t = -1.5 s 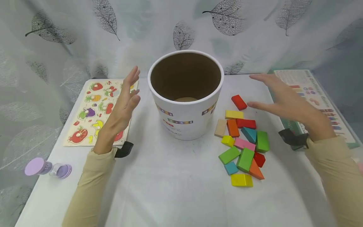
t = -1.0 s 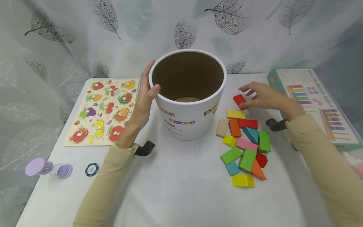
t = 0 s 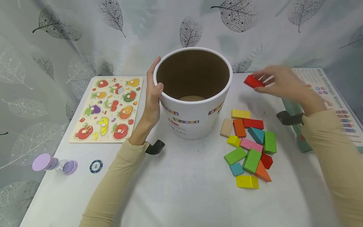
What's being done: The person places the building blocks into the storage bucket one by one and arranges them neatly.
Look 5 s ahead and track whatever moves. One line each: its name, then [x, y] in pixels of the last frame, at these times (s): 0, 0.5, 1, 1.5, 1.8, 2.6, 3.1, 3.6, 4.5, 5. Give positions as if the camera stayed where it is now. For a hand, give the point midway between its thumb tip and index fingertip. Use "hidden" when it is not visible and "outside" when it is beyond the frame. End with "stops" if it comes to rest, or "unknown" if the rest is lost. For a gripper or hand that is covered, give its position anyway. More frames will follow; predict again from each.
red rectangular block: [254, 83] [221, 55] [176, 85] hidden hidden hidden hidden hidden hidden hidden
yellow rectangular block: [241, 114] [241, 114] [241, 114] [241, 114] [240, 114] [246, 98] [233, 55] hidden hidden hidden
right hand: [255, 83] [226, 57] [228, 63] [246, 97] [241, 113] [246, 98] [237, 56] [220, 69] [260, 123] [255, 124]

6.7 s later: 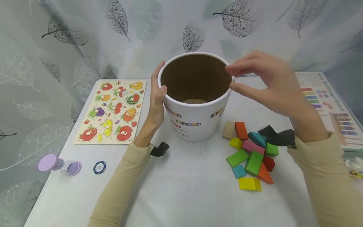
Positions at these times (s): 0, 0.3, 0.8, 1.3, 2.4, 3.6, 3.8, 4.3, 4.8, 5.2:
green rectangular block: [272, 149] [272, 149] [272, 145] [276, 138] [212, 69] hidden hidden hidden hidden hidden
teal triangular block: [258, 139] [258, 139] [258, 139] [258, 139] [258, 139] [257, 137] [260, 138] [267, 106] [224, 69] [213, 83]
right hand: [233, 82] [258, 118] [272, 147] [277, 141] [214, 70] [259, 139] [260, 140] [270, 108] [230, 68] [226, 68]

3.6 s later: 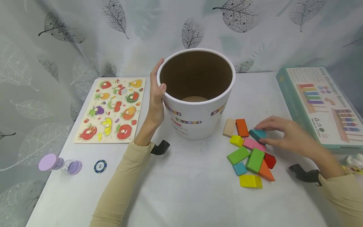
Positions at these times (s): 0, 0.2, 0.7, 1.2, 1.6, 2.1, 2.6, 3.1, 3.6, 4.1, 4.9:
teal triangular block: [258, 135] [261, 135] [268, 103] [225, 66] [213, 81] hidden hidden hidden hidden hidden hidden
orange rectangular block: [242, 127] [242, 127] [242, 127] [242, 127] [242, 127] [242, 127] [242, 127] [244, 124] [260, 91] [222, 60] [201, 99]
right hand: [260, 136] [261, 138] [271, 106] [230, 65] [227, 65] [248, 92] [244, 126] [243, 126] [260, 94] [226, 63] [249, 85]

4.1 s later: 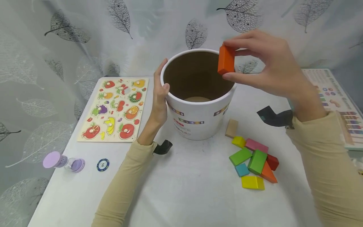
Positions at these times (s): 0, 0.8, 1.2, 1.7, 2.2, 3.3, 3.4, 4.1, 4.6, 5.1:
orange rectangular block: [226, 61] [204, 99] stops
plain wooden block: [231, 128] [231, 128] [231, 128] [232, 128] [242, 117] [226, 61] [221, 62] hidden hidden hidden
right hand: [230, 63] [253, 86] [238, 123] [230, 131] [241, 118] [231, 63] [225, 65] [240, 88] [266, 142] [263, 146]

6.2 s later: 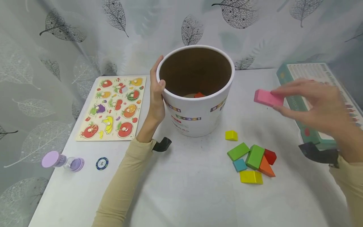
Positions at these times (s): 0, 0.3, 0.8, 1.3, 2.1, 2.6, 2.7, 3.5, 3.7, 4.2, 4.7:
pink rectangular block: [269, 98] [237, 65] [211, 88] hidden hidden hidden hidden hidden hidden hidden hidden
small yellow cube: [231, 136] [231, 136] [231, 136] [231, 136] [232, 131] [244, 105] [249, 93] [192, 94] [180, 94] hidden hidden
right hand: [276, 103] [249, 69] [233, 65] [249, 102] [233, 134] [248, 111] [253, 98] [227, 72] [235, 81] [244, 139] [239, 153]

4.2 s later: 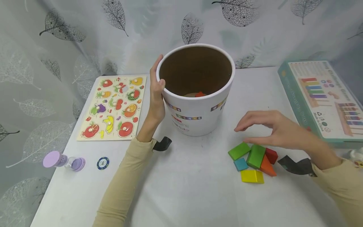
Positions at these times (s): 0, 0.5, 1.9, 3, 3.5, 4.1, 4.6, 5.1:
green rectangular block: [239, 151] [239, 150] [267, 97] hidden hidden hidden hidden hidden
green rectangular block: [256, 156] [256, 156] [256, 156] [256, 156] [256, 156] [256, 157] [252, 132] [252, 129]
right hand: [244, 139] [240, 152] [270, 98] [226, 64] [256, 128] [261, 153] [260, 134] [253, 130]

